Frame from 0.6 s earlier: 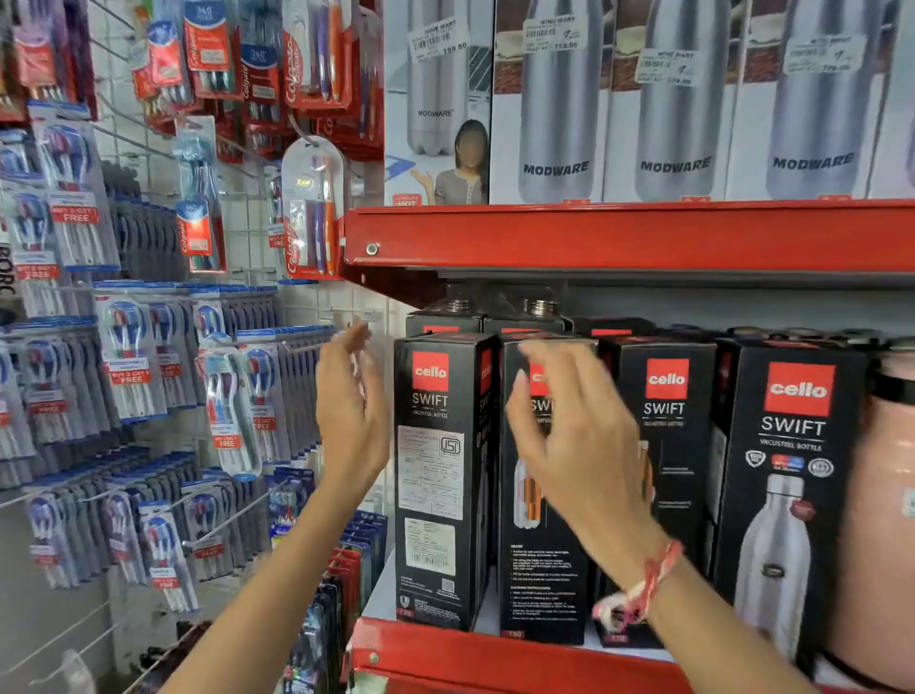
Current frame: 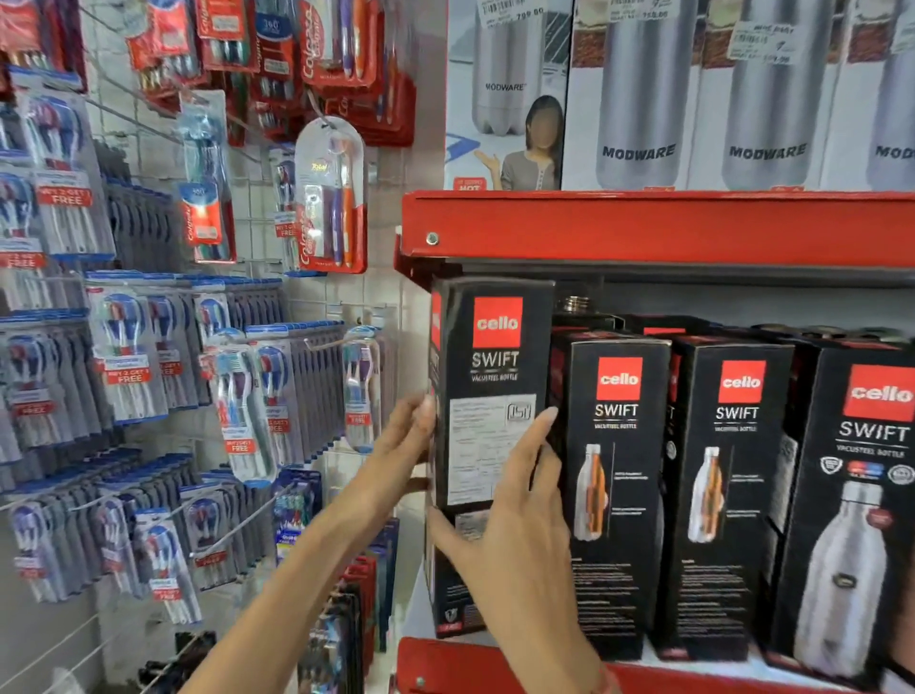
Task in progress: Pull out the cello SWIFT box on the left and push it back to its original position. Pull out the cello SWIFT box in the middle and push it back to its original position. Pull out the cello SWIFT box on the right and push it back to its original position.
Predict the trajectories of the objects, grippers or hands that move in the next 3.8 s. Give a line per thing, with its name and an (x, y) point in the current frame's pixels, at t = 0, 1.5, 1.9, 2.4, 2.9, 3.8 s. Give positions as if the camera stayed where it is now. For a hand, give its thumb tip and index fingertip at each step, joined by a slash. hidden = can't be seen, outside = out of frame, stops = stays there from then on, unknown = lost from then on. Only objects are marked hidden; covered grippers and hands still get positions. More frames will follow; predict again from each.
black cello SWIFT box with price sticker: (489, 451) (489, 486) stops
black cello SWIFT box: (610, 494) (648, 463) (615, 474) (602, 486) (607, 493) (607, 493)
black cello SWIFT box: (721, 495) (721, 495) (721, 495) (721, 495) (771, 476) (712, 494)
left hand: (437, 410)/(453, 391) (587, 476)/(528, 388) (604, 487)/(564, 397) (586, 490)/(546, 406) (677, 479)/(638, 397) (674, 497)/(639, 416)
right hand: (415, 509)/(549, 406) (609, 499)/(735, 377) (640, 483)/(672, 366) (680, 450)/(713, 393) (718, 489)/(857, 370) (726, 505)/(767, 399)

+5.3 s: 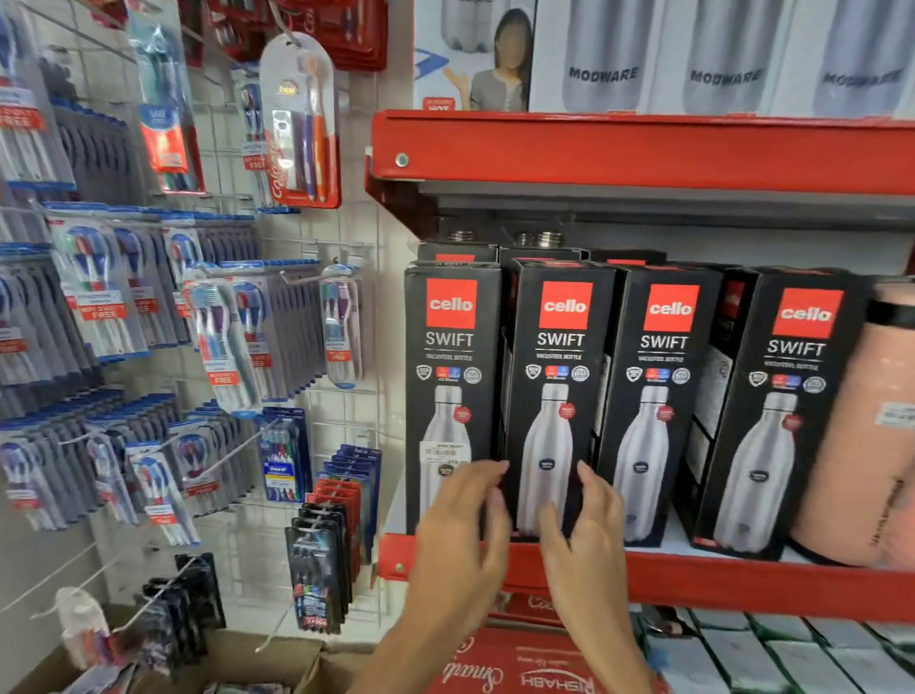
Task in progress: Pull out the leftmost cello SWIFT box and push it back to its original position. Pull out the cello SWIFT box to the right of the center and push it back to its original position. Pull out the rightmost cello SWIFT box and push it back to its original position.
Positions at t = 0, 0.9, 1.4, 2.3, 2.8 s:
black cello SWIFT box: (775, 412) (775, 412) (775, 412) (778, 416) (754, 412)
left hand: (498, 484)/(504, 447) (573, 470)/(577, 511) (645, 494)/(598, 468) (763, 501)/(746, 506) (769, 509)/(714, 508)
right hand: (545, 499)/(576, 457) (628, 508)/(647, 455) (649, 527)/(697, 458) (770, 531)/(799, 488) (769, 540)/(779, 488)

